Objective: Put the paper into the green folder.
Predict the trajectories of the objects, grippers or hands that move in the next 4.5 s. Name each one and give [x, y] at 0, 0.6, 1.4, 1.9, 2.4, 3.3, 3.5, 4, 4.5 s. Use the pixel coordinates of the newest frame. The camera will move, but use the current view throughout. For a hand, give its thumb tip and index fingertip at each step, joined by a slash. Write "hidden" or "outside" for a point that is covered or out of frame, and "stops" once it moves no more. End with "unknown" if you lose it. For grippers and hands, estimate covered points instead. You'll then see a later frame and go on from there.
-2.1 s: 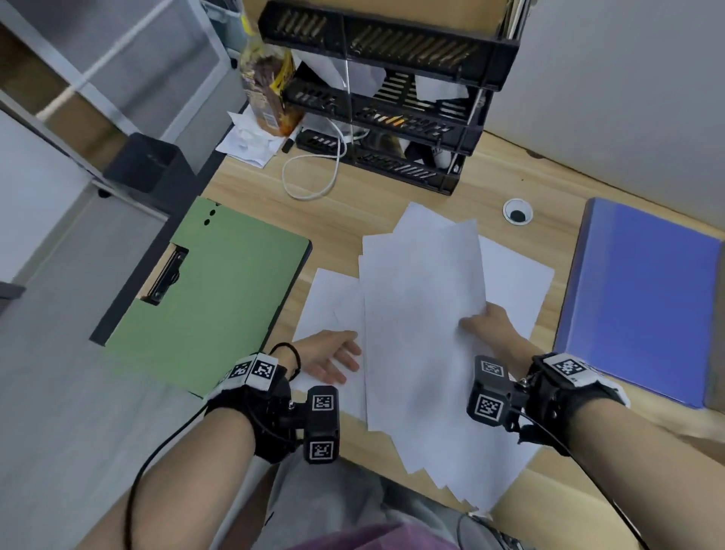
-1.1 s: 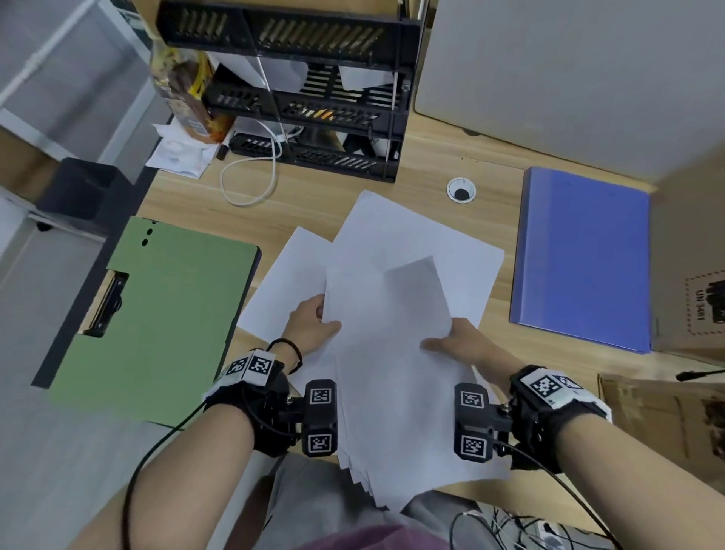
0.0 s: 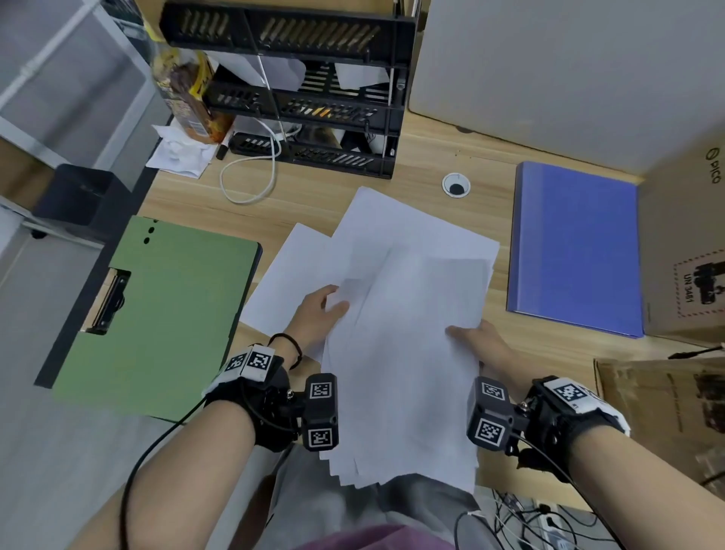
stack of white paper: [406, 363] [441, 203] [403, 251] [426, 220] [420, 263] [433, 242] [422, 269] [420, 260] [426, 319]
left hand: [348, 300]/[343, 290] [371, 218]/[367, 188] [332, 251]/[324, 208] [352, 222]/[345, 185] [371, 221]/[367, 204] [387, 223]/[382, 196] [358, 268]/[376, 240] [358, 247]/[370, 232] [413, 245]/[409, 213]
right hand: [449, 333]/[446, 324] [493, 211]/[492, 186] [465, 270]/[456, 237] [496, 240]/[501, 206] [494, 244]/[503, 218] [505, 245]/[494, 218] [494, 278]/[475, 255] [476, 283]/[458, 262] [483, 272]/[492, 295]

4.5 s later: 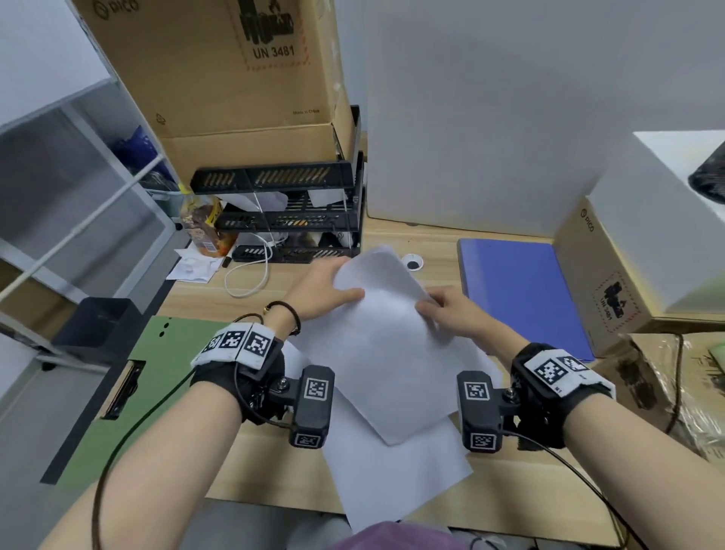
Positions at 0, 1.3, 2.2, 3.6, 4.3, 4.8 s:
green clip folder: [159, 391] [159, 391] [159, 391] [159, 391] [147, 405] [155, 404]
stack of white paper: [385, 346] [386, 316] [422, 266] [288, 384] [217, 382] [218, 378]
left hand: [364, 289]/[360, 270] [332, 319]/[332, 307] [319, 297]/[317, 304] [263, 369]/[261, 360] [122, 394]/[122, 383] [129, 384]/[131, 390]
right hand: [421, 304]/[428, 317] [449, 329]/[440, 317] [481, 285]/[469, 285] [309, 366]/[305, 371] [238, 374]/[243, 384] [240, 367]/[243, 372]

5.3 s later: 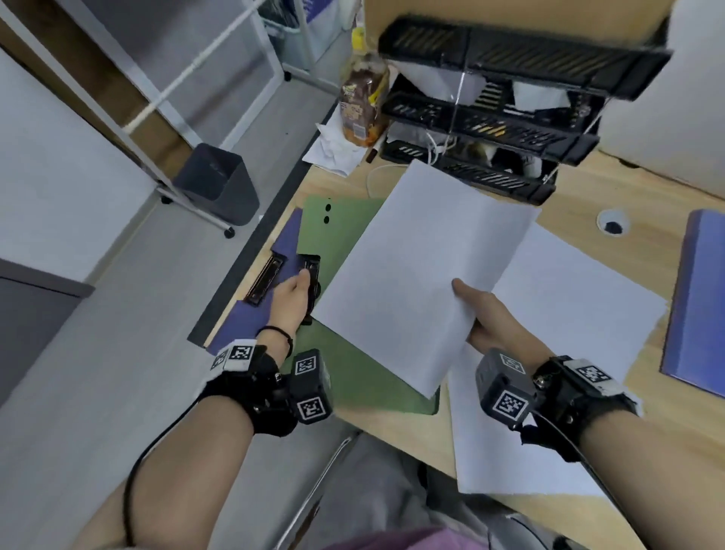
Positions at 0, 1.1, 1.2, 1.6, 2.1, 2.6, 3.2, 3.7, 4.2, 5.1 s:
green clip folder: [334, 346] [524, 336] [533, 338] [532, 329] [527, 348] [622, 381] [381, 290] [442, 331] [464, 334] [484, 330]
stack of white paper: [421, 272] [633, 387] [631, 387] [610, 389] [657, 364] [528, 301] [456, 349] [545, 381] [555, 377] [536, 379]
left hand: [307, 270]/[305, 286] [495, 334]/[493, 332] [499, 340]/[511, 348] [495, 331]/[497, 341] [499, 332]/[507, 336] [466, 322]/[460, 339] [335, 298]/[333, 274] [460, 323]/[444, 305] [444, 333]/[428, 308] [472, 330]/[459, 313]
right hand: [449, 283]/[436, 287] [659, 385]/[645, 380] [658, 385]/[641, 379] [643, 396]/[623, 385] [681, 359]/[660, 348] [537, 303]/[521, 294] [497, 351]/[488, 357] [587, 386]/[577, 394] [592, 375]/[579, 381] [577, 369]/[562, 374]

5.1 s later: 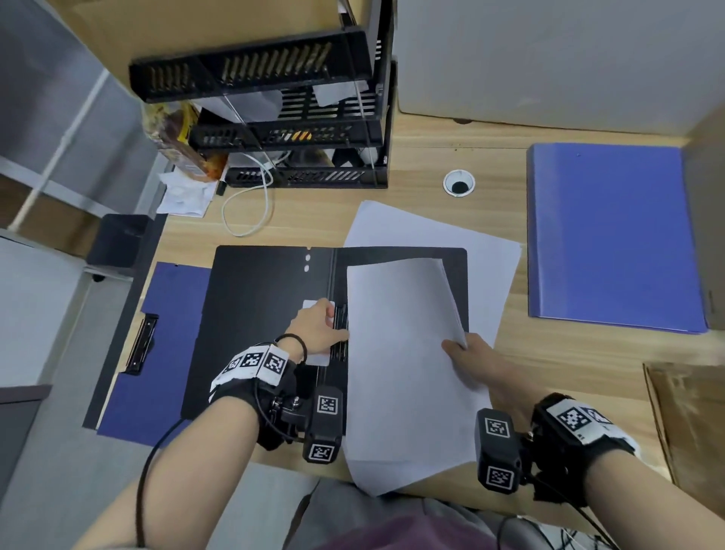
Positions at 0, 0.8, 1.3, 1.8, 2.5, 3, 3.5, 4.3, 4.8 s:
green clip folder: [323, 329] [323, 329] [323, 329] [323, 329] [307, 348] [228, 361] [323, 352] [387, 346] [428, 301]
stack of white paper: [408, 363] [392, 341] [395, 339] [391, 331] [391, 331] [391, 331] [391, 331] hidden hidden
left hand: [346, 331]/[334, 317] [345, 334]/[335, 319] [347, 334]/[335, 316] [353, 334]/[333, 314] [213, 367]/[200, 351] [180, 326]/[187, 298] [329, 292]/[356, 297] [333, 336]/[328, 334] [374, 332]/[378, 278]
right hand: [447, 341]/[438, 348] [434, 322]/[442, 333] [433, 325]/[436, 333] [483, 333]/[482, 336] [328, 352]/[332, 339] [300, 314]/[309, 317] [399, 258]/[362, 278] [455, 355]/[446, 359] [495, 328]/[494, 323]

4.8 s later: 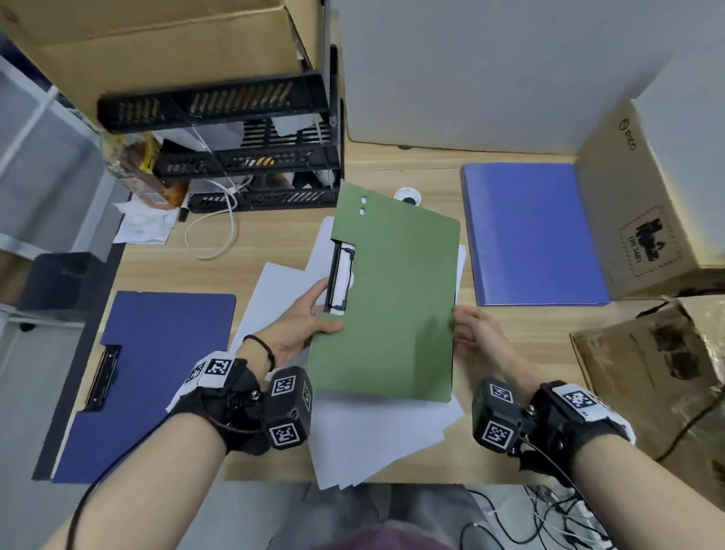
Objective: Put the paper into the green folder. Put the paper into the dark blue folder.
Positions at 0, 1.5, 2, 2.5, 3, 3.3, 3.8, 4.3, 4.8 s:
green clip folder: [391, 297] [532, 237] [534, 232] stops
stack of white paper: [368, 429] [368, 429] [368, 429] [372, 331] [350, 350] [346, 355] [338, 369] [329, 341] [334, 349]
left hand: [347, 329]/[345, 282] [475, 272]/[493, 247] [475, 274]/[476, 243] [338, 306]/[344, 287] [277, 356]/[279, 329] [277, 362]/[281, 334] [263, 351]/[273, 333] [240, 341]/[248, 330] [248, 367]/[254, 349]
right hand: [450, 316]/[448, 312] [529, 303]/[516, 311] [542, 317]/[538, 301] [472, 339]/[470, 328] [385, 360]/[415, 349] [366, 373]/[394, 366] [367, 370]/[377, 357] [357, 308]/[362, 314] [332, 333]/[337, 300]

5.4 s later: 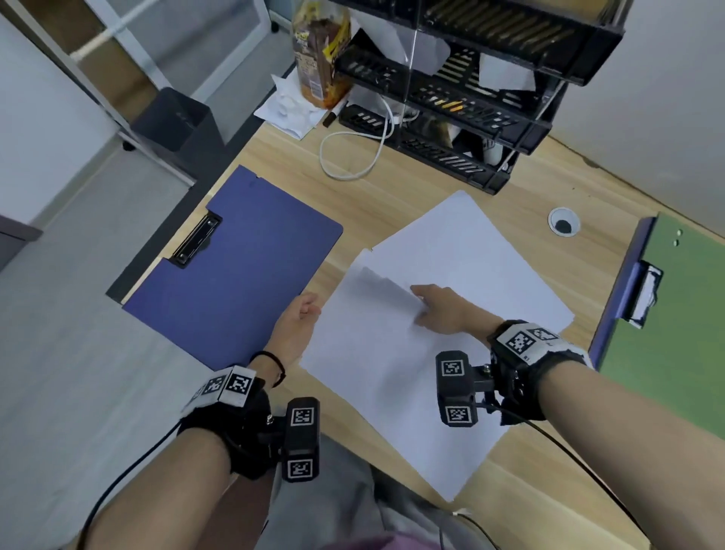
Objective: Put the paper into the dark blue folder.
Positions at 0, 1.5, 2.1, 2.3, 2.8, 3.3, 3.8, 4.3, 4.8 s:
stack of white paper: [413, 346] [475, 355] [472, 401] [460, 402] [529, 292] [478, 305] [491, 313] [501, 354] [499, 401]
left hand: [316, 308]/[318, 296] [402, 295]/[404, 305] [426, 332]/[434, 314] [418, 339]/[418, 318] [471, 223]/[481, 206] [437, 262]/[451, 244] [436, 270]/[454, 248] [456, 260]/[467, 220] [473, 277]/[487, 263]
right hand: [423, 315]/[415, 312] [526, 317]/[547, 310] [524, 381]/[521, 368] [521, 395]/[508, 372] [617, 302]/[627, 268] [557, 332]/[554, 302] [545, 361]/[549, 309] [612, 344]/[581, 342] [572, 383]/[560, 377]

